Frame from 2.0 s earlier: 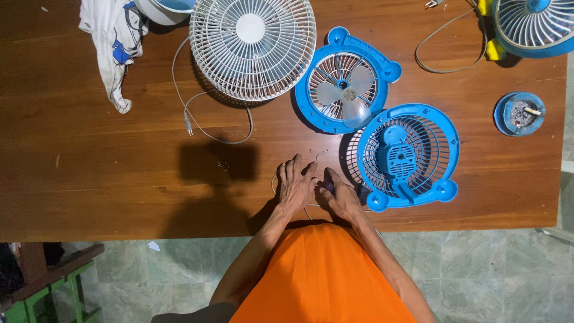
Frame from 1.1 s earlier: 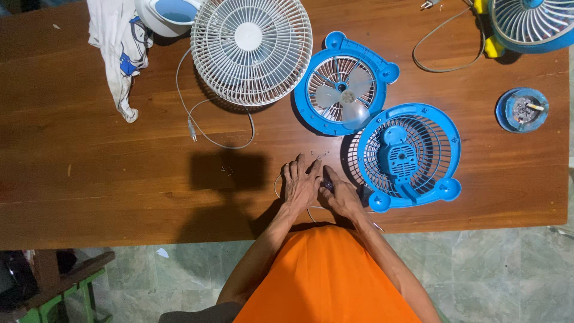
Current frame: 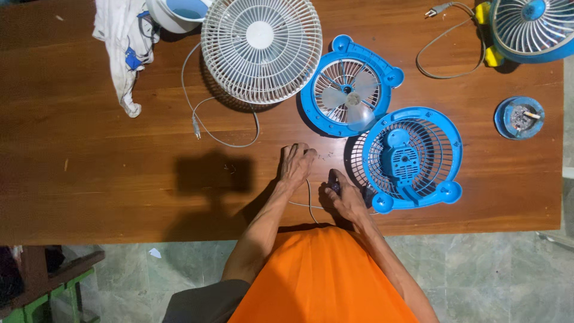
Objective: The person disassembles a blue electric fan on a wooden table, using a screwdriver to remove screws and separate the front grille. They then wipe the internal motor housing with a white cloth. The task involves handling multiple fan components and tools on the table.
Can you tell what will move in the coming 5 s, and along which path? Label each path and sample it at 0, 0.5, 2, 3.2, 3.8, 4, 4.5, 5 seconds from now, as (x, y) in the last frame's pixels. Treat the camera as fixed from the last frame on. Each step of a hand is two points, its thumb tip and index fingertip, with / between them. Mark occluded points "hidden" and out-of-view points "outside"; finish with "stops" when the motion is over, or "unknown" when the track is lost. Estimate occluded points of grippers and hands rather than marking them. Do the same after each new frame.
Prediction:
dark-handled screwdriver: (335, 186) (330, 194) (368, 222) (521, 212) (515, 206) (514, 206) (513, 203) (510, 202)
blue rear fan grille with motor housing: (411, 158) (411, 158) (411, 158) (427, 162) (431, 163) stops
left hand: (311, 157)/(313, 155) (270, 169)/(268, 166) (300, 201)/(291, 200) (381, 186)/(371, 174) (377, 179)/(368, 162) stops
right hand: (329, 191)/(335, 170) (321, 197)/(328, 177) (371, 199)/(371, 185) outside/(548, 187) outside/(537, 182) outside/(536, 181) outside/(534, 177) (571, 184)/(529, 175)

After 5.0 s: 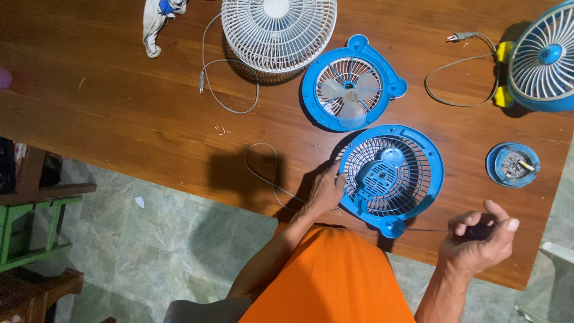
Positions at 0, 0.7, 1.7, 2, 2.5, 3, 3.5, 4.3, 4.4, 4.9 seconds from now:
dark-handled screwdriver: (456, 231) (452, 226) (444, 209) (446, 202) (430, 196) (414, 207) (404, 201) (409, 201) stops
left hand: (343, 175)/(341, 159) (343, 171)/(342, 159) (359, 176)/(349, 157) (379, 195)/(375, 166) (383, 197)/(376, 161) (381, 194)/(366, 161) stops
right hand: (516, 228)/(483, 211) (508, 223)/(485, 205) (502, 206)/(479, 191) (498, 199)/(473, 186) (455, 191)/(438, 180) (408, 205)/(423, 198) (400, 194)/(421, 199) (407, 200)/(425, 208) (407, 199)/(421, 205) (407, 202)/(416, 202)

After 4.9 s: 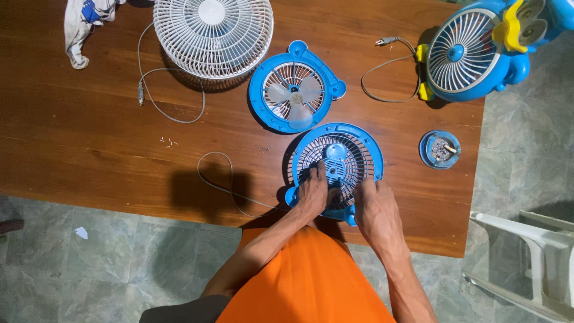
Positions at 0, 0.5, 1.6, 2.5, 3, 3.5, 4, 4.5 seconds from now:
right hand: (356, 191)/(363, 189) (355, 189)/(361, 187) (355, 187)/(366, 181) (358, 184)/(370, 183) (360, 184)/(372, 185) (363, 186)/(372, 184) (362, 184)/(375, 185) (361, 188)/(369, 185)

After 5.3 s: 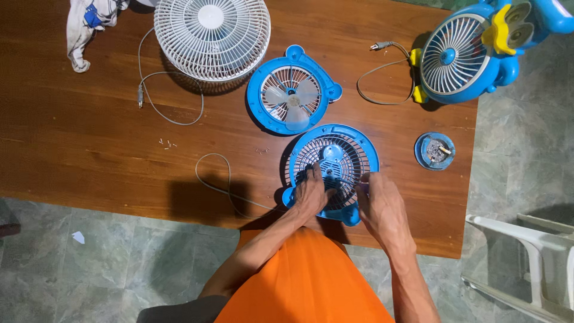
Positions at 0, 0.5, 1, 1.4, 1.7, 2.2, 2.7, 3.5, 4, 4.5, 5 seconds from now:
left hand: (334, 190)/(314, 161) (334, 189)/(314, 160) (325, 182)/(310, 158) (293, 163)/(284, 154) (295, 166)/(293, 164) (295, 173)/(293, 172) stops
right hand: (357, 186)/(364, 178) (355, 188)/(364, 177) (360, 183)/(373, 178) (363, 184)/(376, 179) (366, 184)/(376, 175) (373, 184)/(384, 176) (371, 187)/(383, 176) (357, 188)/(367, 177) (357, 185)/(373, 180) (358, 191)/(368, 180) (357, 194)/(369, 189)

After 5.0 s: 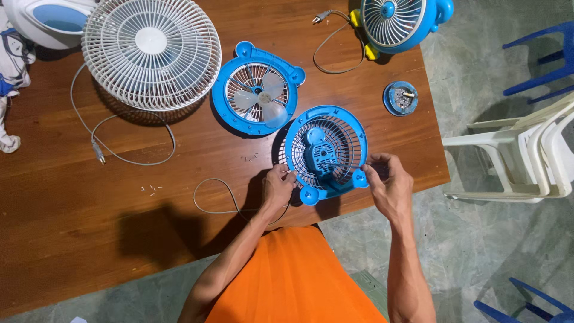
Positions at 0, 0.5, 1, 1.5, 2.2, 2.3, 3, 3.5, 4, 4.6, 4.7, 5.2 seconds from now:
dark-handled screwdriver: (367, 166) (354, 158) (350, 156) (343, 158) (348, 159) stops
right hand: (366, 167)/(374, 158) (350, 160)/(361, 148) (342, 154)/(358, 155) (339, 159)/(351, 151) (345, 156)/(360, 155) (345, 156)/(357, 156) (343, 159)/(352, 154) (345, 163)/(350, 154) (343, 165)/(350, 160) (345, 159)/(358, 150) (350, 158)/(359, 158) (346, 159)/(355, 154)

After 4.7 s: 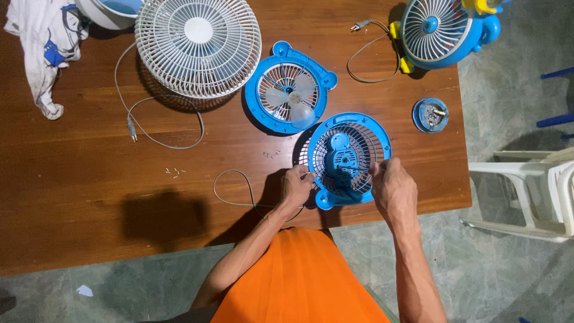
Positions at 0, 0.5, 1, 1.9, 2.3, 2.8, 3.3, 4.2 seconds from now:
right hand: (373, 166)/(382, 167) (368, 167)/(378, 163) (364, 172)/(373, 165) (365, 173)/(374, 158) (368, 172)/(379, 157) (369, 175)/(369, 163) (366, 176)/(374, 161) (370, 176)/(380, 161)

